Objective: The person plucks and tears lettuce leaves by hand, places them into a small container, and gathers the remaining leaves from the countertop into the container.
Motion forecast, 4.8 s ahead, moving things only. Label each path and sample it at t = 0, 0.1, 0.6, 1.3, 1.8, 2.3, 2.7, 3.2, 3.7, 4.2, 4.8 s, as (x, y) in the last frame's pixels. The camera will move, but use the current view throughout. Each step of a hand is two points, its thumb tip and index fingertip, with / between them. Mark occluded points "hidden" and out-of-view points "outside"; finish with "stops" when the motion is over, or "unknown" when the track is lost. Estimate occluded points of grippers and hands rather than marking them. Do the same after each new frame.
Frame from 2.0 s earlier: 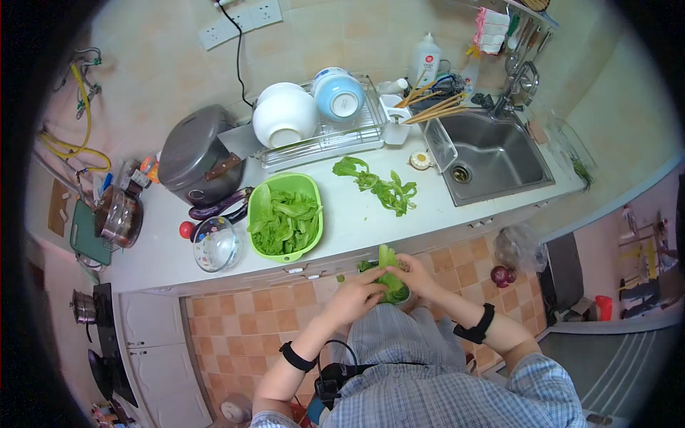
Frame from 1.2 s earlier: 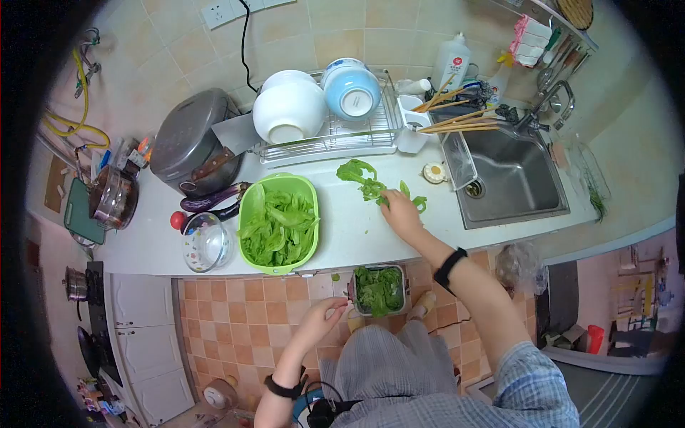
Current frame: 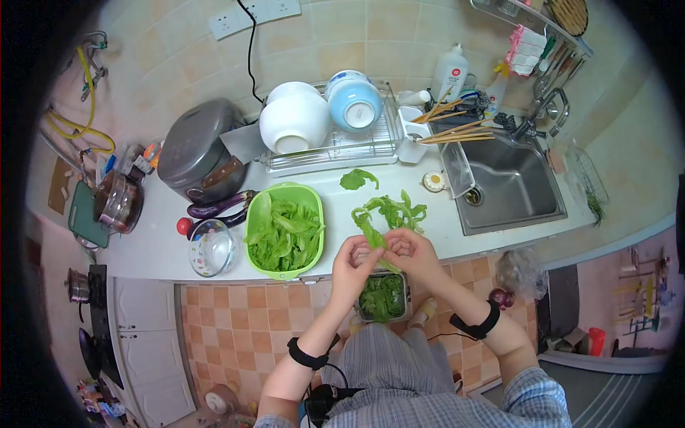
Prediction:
long lettuce leaf: (372, 236) (375, 255) (360, 268) (368, 294) (383, 313) hidden hidden hidden hidden hidden hidden
small lettuce leaf piece: hidden hidden hidden (419, 212) (419, 212) (419, 212) (408, 205) (396, 274) hidden hidden hidden
narrow lettuce leaf with stem: hidden hidden hidden hidden hidden hidden hidden (396, 208) (396, 208) (401, 214) (387, 262)
left hand: (377, 252)/(374, 239) (370, 255)/(366, 248) (356, 270)/(352, 262) (322, 301)/(323, 312) (384, 324)/(383, 301) (373, 310)/(373, 304) (362, 306)/(366, 302) (380, 295)/(381, 286) (363, 306)/(353, 294) (330, 316)/(332, 313) (375, 280)/(368, 263)
right hand: (384, 254)/(385, 239) (386, 260)/(384, 246) (381, 292)/(378, 279) (406, 288)/(399, 280) (395, 316)/(395, 303) (421, 232)/(423, 222) (408, 213)/(408, 207) (403, 281)/(398, 281) (406, 257)/(405, 252) (404, 223)/(410, 212) (403, 264)/(396, 260)

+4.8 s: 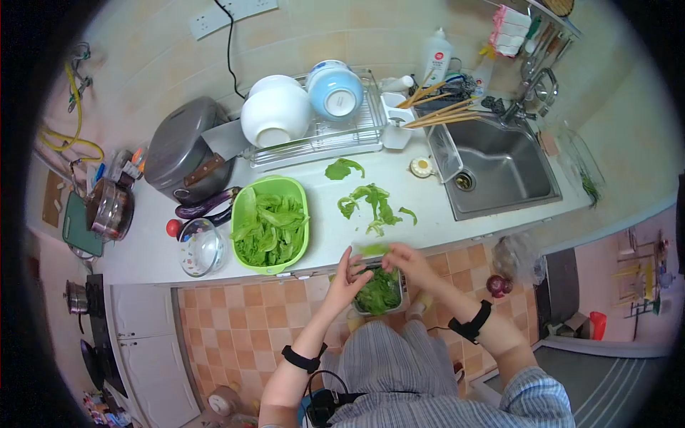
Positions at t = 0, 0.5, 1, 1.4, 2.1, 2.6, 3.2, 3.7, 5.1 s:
narrow lettuce leaf with stem: (374, 250) (375, 282) (379, 294) hidden hidden hidden hidden hidden hidden
ruffled lettuce leaf piece: (386, 216) (386, 216) (386, 216) (382, 216) (389, 226) (385, 302) (386, 309) (384, 299) hidden
left hand: (363, 270)/(355, 253) (366, 271)/(370, 268) (372, 295)/(358, 272) (342, 312)/(341, 307) (352, 294)/(353, 284) (376, 302)/(378, 298) (377, 315)/(379, 299) (370, 308)/(371, 295) (335, 314)/(336, 306)
right hand: (391, 253)/(383, 249) (398, 288)/(381, 300) (400, 291)/(399, 276) (381, 235)/(382, 219) (406, 218)/(398, 216) (396, 295)/(394, 289) (391, 302)/(389, 296) (381, 295)/(381, 287) (379, 206)/(380, 204)

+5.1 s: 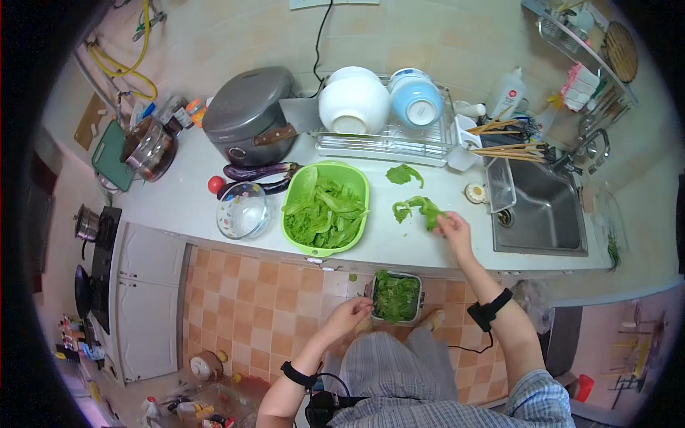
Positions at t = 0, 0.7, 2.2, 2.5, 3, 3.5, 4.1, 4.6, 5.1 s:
thin lettuce stalk piece: (432, 218) (410, 299) hidden hidden hidden hidden hidden hidden hidden
curved lettuce leaf strip: hidden (433, 219) (433, 219) (433, 219) (433, 219) (433, 223) (426, 230) (423, 230) (444, 247)
left hand: (368, 310)/(371, 302) (403, 307)/(401, 303) (333, 306)/(337, 300) (327, 310)/(331, 306) (334, 308)/(338, 304) (340, 305)/(342, 301) (350, 304)/(352, 300) (355, 309)/(358, 304) (373, 300)/(377, 294)
right hand: (439, 218)/(439, 217) (421, 300)/(422, 293) (452, 238)/(455, 234) (457, 240)/(457, 239) (447, 235)/(447, 231) (438, 231)/(440, 229) (415, 296)/(416, 289) (423, 238)/(423, 228) (460, 245)/(453, 240)

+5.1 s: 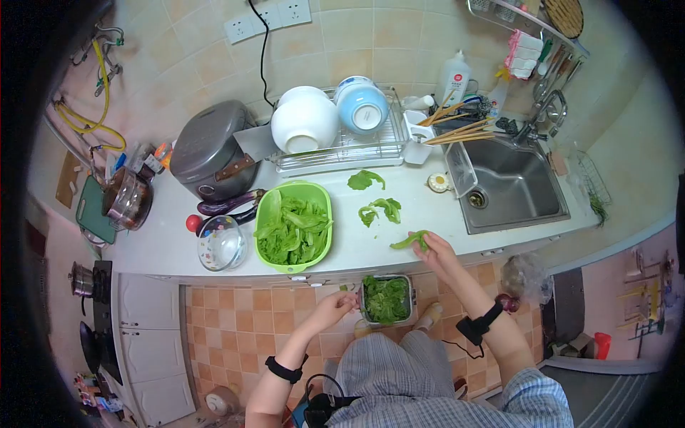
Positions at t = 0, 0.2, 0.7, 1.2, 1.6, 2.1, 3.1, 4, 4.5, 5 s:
curved lettuce leaf strip: (411, 241) (409, 280) hidden hidden hidden hidden hidden hidden hidden hidden
torn lettuce leaf piece: (389, 209) (389, 209) (389, 209) (382, 210) (393, 281) hidden hidden hidden hidden hidden
wide dark green lettuce leaf: (363, 180) (363, 180) (363, 180) (363, 180) (363, 180) (363, 180) (363, 180) (380, 255) hidden hidden
left hand: (352, 304)/(356, 298) (365, 300)/(368, 292) (341, 307)/(344, 302) (335, 307)/(338, 302) (369, 284)/(372, 280) (359, 288)/(360, 283) (342, 291)/(345, 286) (314, 291)/(318, 286) (295, 244)/(275, 224) (297, 246)/(280, 216)
right hand: (425, 236)/(418, 233) (412, 275)/(409, 268) (397, 232)/(400, 219) (384, 210)/(383, 211) (403, 277)/(401, 267) (368, 218)/(369, 202) (385, 209)/(386, 195) (397, 252)/(393, 246) (401, 286)/(396, 280) (422, 317)/(419, 314)

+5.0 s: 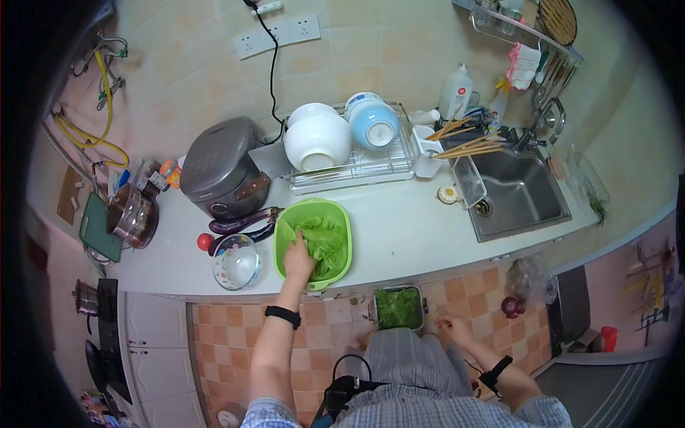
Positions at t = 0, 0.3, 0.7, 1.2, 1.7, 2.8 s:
bunch of lettuce leaves: (318, 244) (309, 233) (312, 240) (314, 244) (318, 243) (313, 248)
left hand: (317, 263)/(298, 233) (309, 256)/(295, 234) (318, 243)/(290, 221) (306, 232)/(296, 225) (316, 268)/(293, 238) (281, 271)/(276, 266)
right hand: (441, 324)/(438, 321) (433, 320)/(430, 318) (433, 315)/(429, 313) (437, 317)/(432, 315) (428, 319)/(423, 317) (445, 328)/(441, 325)

